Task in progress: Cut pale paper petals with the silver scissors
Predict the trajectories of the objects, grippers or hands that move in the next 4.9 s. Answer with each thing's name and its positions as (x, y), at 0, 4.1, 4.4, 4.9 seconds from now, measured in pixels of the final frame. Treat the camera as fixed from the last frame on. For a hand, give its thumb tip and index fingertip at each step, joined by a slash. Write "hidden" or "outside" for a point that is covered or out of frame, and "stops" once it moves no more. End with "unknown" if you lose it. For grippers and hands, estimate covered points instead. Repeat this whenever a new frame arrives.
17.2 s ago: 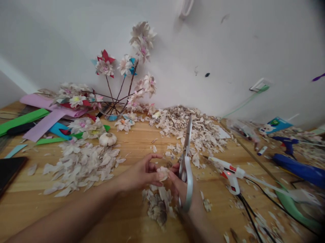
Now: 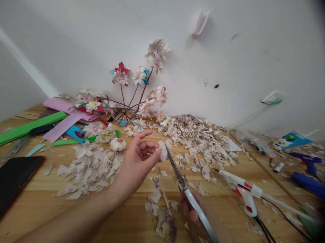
pale petal piece with thin stem: (162, 151) (155, 138) (160, 144) (161, 145)
left hand: (164, 149)/(154, 133) (154, 140)/(143, 132) (160, 147)/(148, 139) (160, 147)/(149, 139)

